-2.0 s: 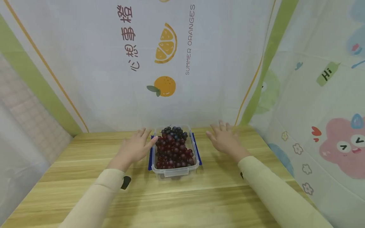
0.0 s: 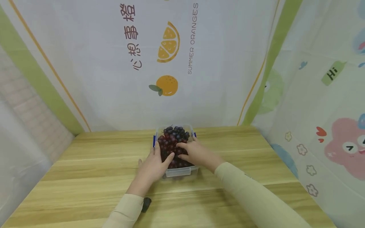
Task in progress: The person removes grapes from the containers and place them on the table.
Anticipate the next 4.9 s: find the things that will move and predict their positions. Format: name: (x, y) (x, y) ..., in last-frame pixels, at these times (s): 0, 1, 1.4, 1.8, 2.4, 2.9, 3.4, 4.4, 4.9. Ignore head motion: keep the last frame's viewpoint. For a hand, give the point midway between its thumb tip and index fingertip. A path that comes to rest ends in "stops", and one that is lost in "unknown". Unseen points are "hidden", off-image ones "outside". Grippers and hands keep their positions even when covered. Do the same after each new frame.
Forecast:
long red grape bunch: (171, 145) (171, 145) (171, 145) (171, 145) (171, 145) (168, 146) (170, 141) (175, 123) (192, 117)
right hand: (175, 151) (174, 151) (174, 151) (174, 151) (174, 151) (173, 152) (174, 142) (180, 121) (194, 114)

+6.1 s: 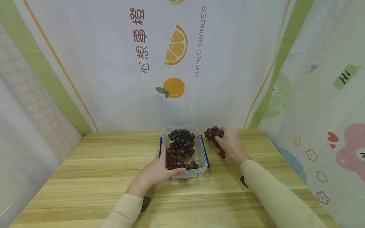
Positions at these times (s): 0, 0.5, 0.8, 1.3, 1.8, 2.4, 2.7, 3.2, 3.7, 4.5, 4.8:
long red grape bunch: (216, 139) (212, 143) (211, 145) (212, 148) (216, 149) (214, 148) stops
right hand: (216, 135) (214, 141) (214, 148) (214, 148) (218, 149) (214, 141) (204, 138) (191, 138) (185, 143) (182, 150) (181, 153)

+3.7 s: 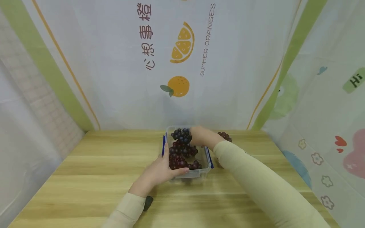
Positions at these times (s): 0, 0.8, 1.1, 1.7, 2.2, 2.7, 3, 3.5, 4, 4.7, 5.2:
tapered dark red grape bunch: (183, 149) (183, 149) (182, 150) (181, 150) (183, 150) (186, 146) (189, 144) (197, 139) (205, 137) (222, 130) (237, 129)
black grape bunch: (181, 135) (181, 135) (181, 135) (181, 135) (181, 137) (181, 144) (182, 147) (185, 148) (189, 145) stops
right hand: (189, 143) (185, 150) (184, 153) (183, 154) (185, 150) (186, 145) (187, 142) (194, 132) (204, 126) (221, 118) (237, 118)

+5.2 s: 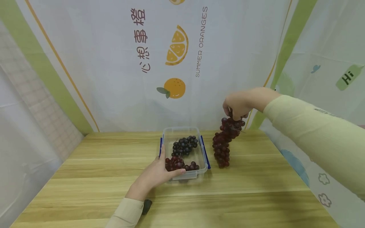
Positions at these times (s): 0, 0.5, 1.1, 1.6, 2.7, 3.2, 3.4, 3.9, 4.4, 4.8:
tapered dark red grape bunch: (230, 129) (248, 137) (254, 151) (246, 145) (252, 144) (255, 145) (256, 144) (259, 150) stops
right hand: (231, 118) (249, 128) (253, 141) (247, 140) (248, 143) (253, 147) (254, 148) (251, 135) (232, 120) (210, 118)

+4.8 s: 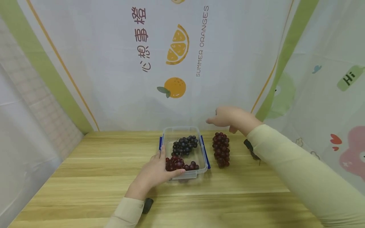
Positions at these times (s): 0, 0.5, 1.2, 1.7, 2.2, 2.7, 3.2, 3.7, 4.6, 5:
plump red and purple grape bunch: (179, 165) (179, 165) (179, 165) (179, 165) (172, 165) (173, 165) (176, 163) (178, 153) (181, 141) (185, 132)
right hand: (210, 118) (189, 130) (176, 161) (173, 168) (172, 170) (171, 167) (172, 164) (175, 151) (179, 138) (185, 127)

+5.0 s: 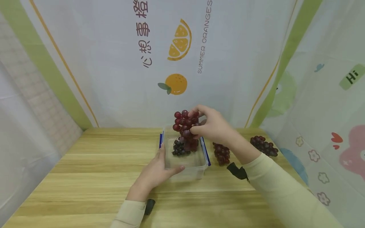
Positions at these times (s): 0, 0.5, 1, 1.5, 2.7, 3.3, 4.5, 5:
plump red and purple grape bunch: (187, 129) (204, 125) (217, 137) (225, 155) (235, 179) (231, 190) (229, 201) (233, 202)
right hand: (188, 125) (204, 120) (217, 134) (225, 151) (234, 178) (225, 190) (218, 196) (220, 184)

